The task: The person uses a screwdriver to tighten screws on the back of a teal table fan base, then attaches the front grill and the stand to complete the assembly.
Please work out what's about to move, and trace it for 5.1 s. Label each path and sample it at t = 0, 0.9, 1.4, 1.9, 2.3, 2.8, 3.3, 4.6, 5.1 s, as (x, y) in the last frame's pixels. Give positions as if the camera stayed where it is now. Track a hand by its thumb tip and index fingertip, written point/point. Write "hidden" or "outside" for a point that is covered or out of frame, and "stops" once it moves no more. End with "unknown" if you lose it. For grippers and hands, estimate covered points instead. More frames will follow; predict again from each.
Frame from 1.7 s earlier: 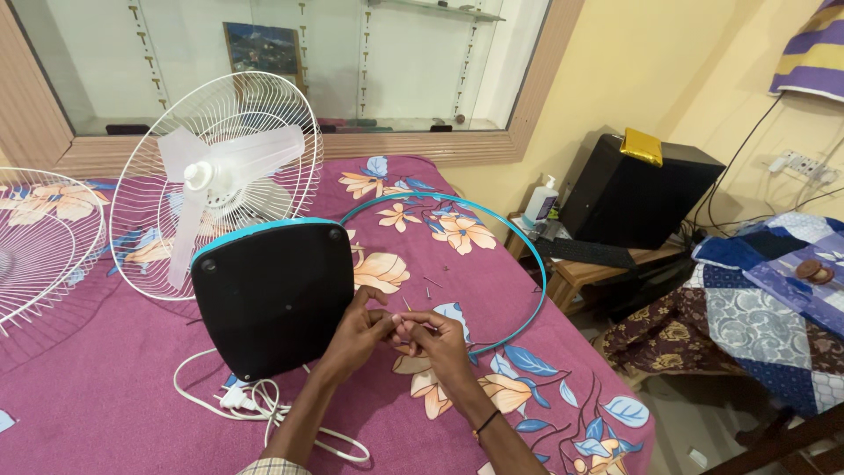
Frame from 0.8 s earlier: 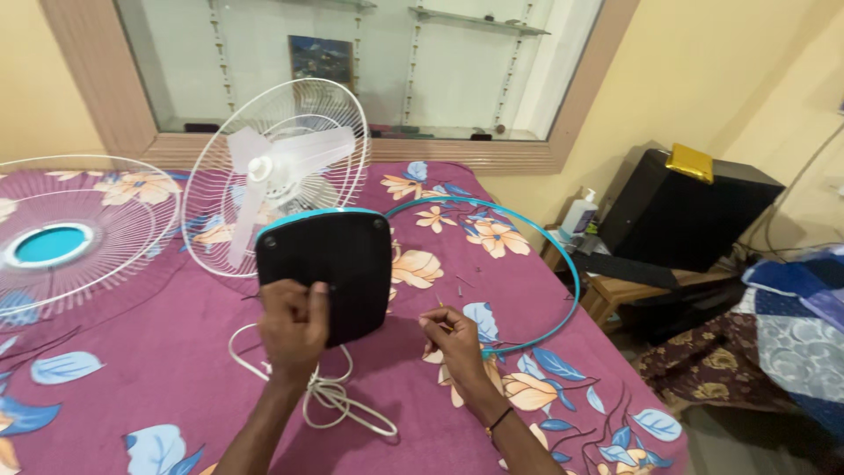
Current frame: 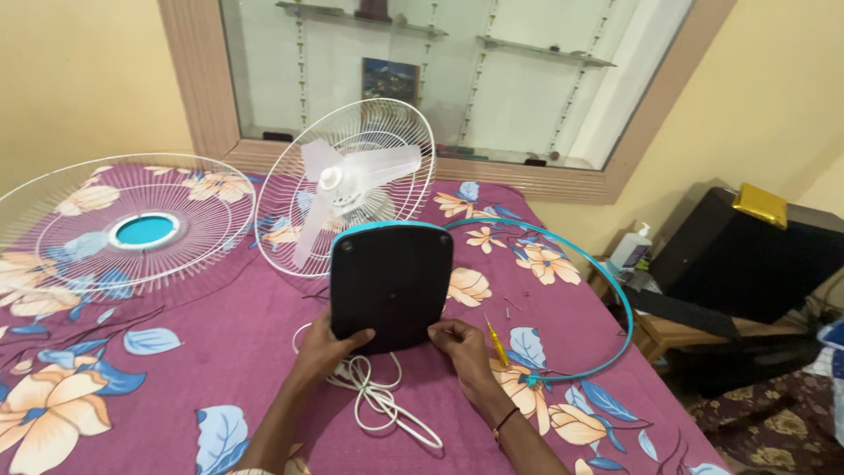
teal table fan with black base: (382, 253) (367, 235) (364, 226) (356, 226) (355, 227) (359, 228) (359, 228) (355, 230) (352, 233)
yellow screwdriver: (497, 344) (497, 344) (497, 344) (497, 344) (497, 344) (497, 344) (497, 344) (495, 329) (437, 317)
left hand: (371, 335)/(355, 303) (316, 291)/(343, 289) (370, 331)/(362, 308) (387, 312)/(377, 299) (383, 313)/(383, 299) (385, 313)/(380, 298) (384, 314)/(383, 301) (383, 315)/(373, 299) (380, 312)/(371, 296)
right hand: (432, 333)/(428, 330) (424, 310)/(420, 308) (431, 302)/(428, 300) (425, 306)/(425, 302) (418, 305)/(418, 303) (417, 307)/(416, 303) (417, 304)/(420, 296) (492, 333)/(496, 330) (436, 319)/(442, 306)

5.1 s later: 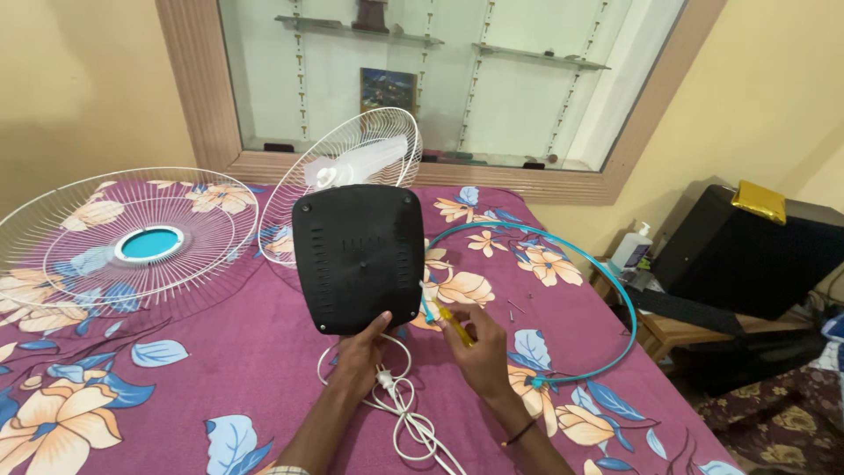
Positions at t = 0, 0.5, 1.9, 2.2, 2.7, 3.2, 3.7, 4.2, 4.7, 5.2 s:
yellow screwdriver: (451, 321) (444, 332) (442, 328) (438, 323) (438, 319) (438, 319) (435, 322) stops
left hand: (388, 317)/(378, 302) (390, 308)/(376, 294) (392, 300)/(381, 286) stops
right hand: (444, 323)/(450, 311) (448, 338)/(445, 324) (439, 327)/(439, 323) (448, 327)/(440, 324) (447, 335)/(447, 320) (443, 335)/(442, 319) (436, 331)/(439, 329) (444, 325)/(440, 326) (449, 335)/(441, 321) (447, 333)/(440, 317)

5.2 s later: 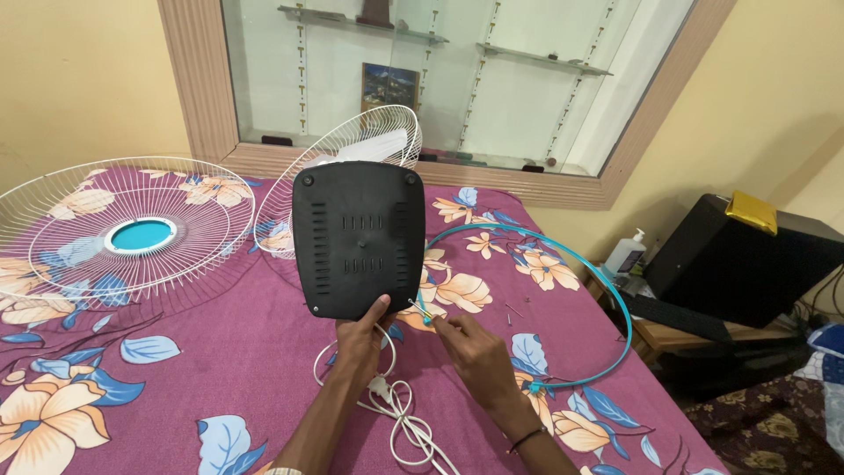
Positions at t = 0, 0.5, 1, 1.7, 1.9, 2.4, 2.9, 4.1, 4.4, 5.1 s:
yellow screwdriver: (430, 317) (425, 316) (430, 316) (428, 317) (437, 330) (463, 325) (430, 319) (431, 326) (454, 328) (427, 319)
right hand: (443, 335)/(437, 318) (439, 340)/(426, 321) (439, 332)/(432, 317) (428, 323)/(430, 319) (432, 325)/(432, 329) (453, 326)/(453, 312) (437, 335)/(435, 321) (432, 328)/(429, 332) (445, 330)/(445, 319) (438, 338)/(432, 323)

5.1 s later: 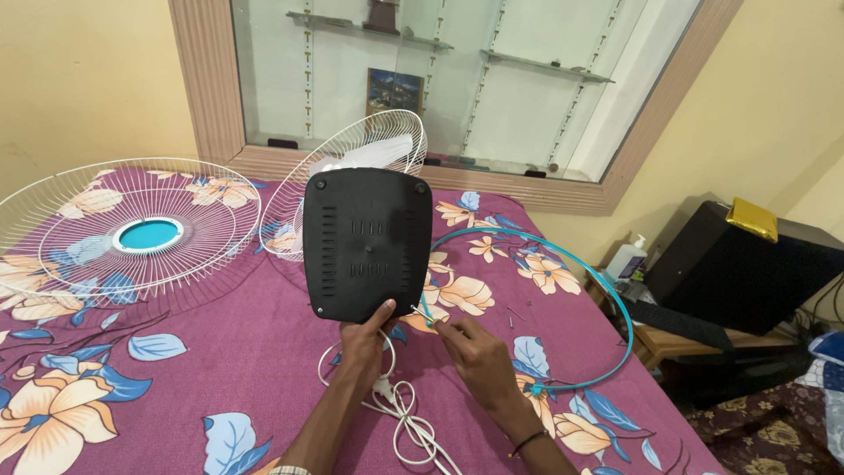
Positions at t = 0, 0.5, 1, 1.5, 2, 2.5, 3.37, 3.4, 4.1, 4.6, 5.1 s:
yellow screwdriver: (431, 319) (429, 319) (434, 329) (446, 321) (430, 323) (431, 329) (427, 336) (427, 336) (472, 325) (463, 338) hidden
small silver screw: (411, 306) (412, 308) (411, 309) (410, 308) (411, 309) (413, 311) (415, 318) (415, 319) (422, 334) stops
left hand: (392, 302)/(385, 292) (392, 304)/(383, 293) (391, 303)/(380, 293) (392, 303)/(383, 292) (390, 304)/(382, 293) (394, 305)/(388, 296) (404, 317)/(387, 301) (404, 317)/(385, 301) (390, 313)/(381, 309) (387, 319)/(378, 312) (391, 318)/(387, 313)
right hand: (442, 338)/(436, 324) (443, 337)/(431, 321) (433, 329)/(428, 329) (451, 330)/(444, 323) (438, 342)/(434, 326) (432, 337)/(431, 326) (432, 336)/(429, 342) (432, 336)/(429, 342) (471, 334)/(467, 329) (463, 344)/(469, 331) (424, 317)/(418, 291)

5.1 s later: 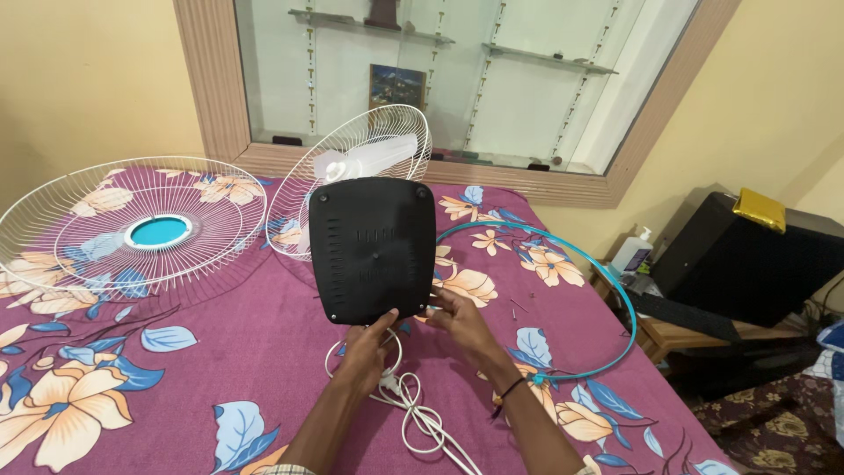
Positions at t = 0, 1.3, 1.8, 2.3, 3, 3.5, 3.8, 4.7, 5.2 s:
teal table fan with black base: (371, 235) (368, 250) (377, 253) (376, 253) (380, 254) (363, 255) (362, 254) (360, 254) (381, 258)
left hand: (394, 313)/(390, 307) (299, 278)/(298, 272) (296, 291)/(313, 287) (311, 295)/(312, 288) (304, 287)/(341, 289) (282, 287)/(320, 288) (279, 289)/(316, 312) (280, 288)/(310, 321) (290, 263)/(289, 303)
right hand: (426, 311)/(421, 286) (417, 336)/(416, 313) (416, 341)/(418, 324) (452, 304)/(445, 303) (426, 302)/(418, 297) (421, 299)/(397, 304) (441, 234)/(432, 239) (409, 226)/(428, 215) (438, 263)/(446, 265)

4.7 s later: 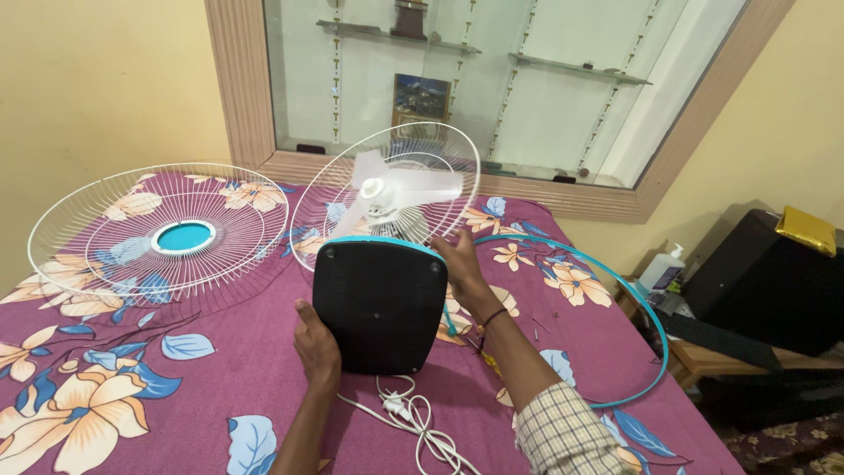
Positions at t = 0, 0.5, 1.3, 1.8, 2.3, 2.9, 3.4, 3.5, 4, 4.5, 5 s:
teal table fan with black base: (381, 268) (402, 272) (375, 271) (377, 270) (368, 265) (378, 274) (377, 276) (377, 276) (376, 276) (387, 276) (386, 276)
left hand: (299, 302)/(328, 335) (309, 276)/(308, 316) (277, 264)/(279, 273) (419, 354)/(337, 309) (375, 344)/(319, 288) (293, 336)/(254, 282) (282, 337)/(242, 288) (278, 338)/(244, 288) (275, 339)/(241, 294) (281, 332)/(217, 320) (297, 339)/(288, 338)
right hand: (431, 239)/(451, 228) (460, 278)/(469, 280) (458, 279)/(482, 271) (466, 281)/(486, 280) (478, 289)/(500, 283) (440, 336)/(500, 338) (436, 348)/(486, 355) (461, 335)/(504, 341) (526, 294)/(542, 287) (510, 373)/(544, 349) (504, 377)/(553, 353)

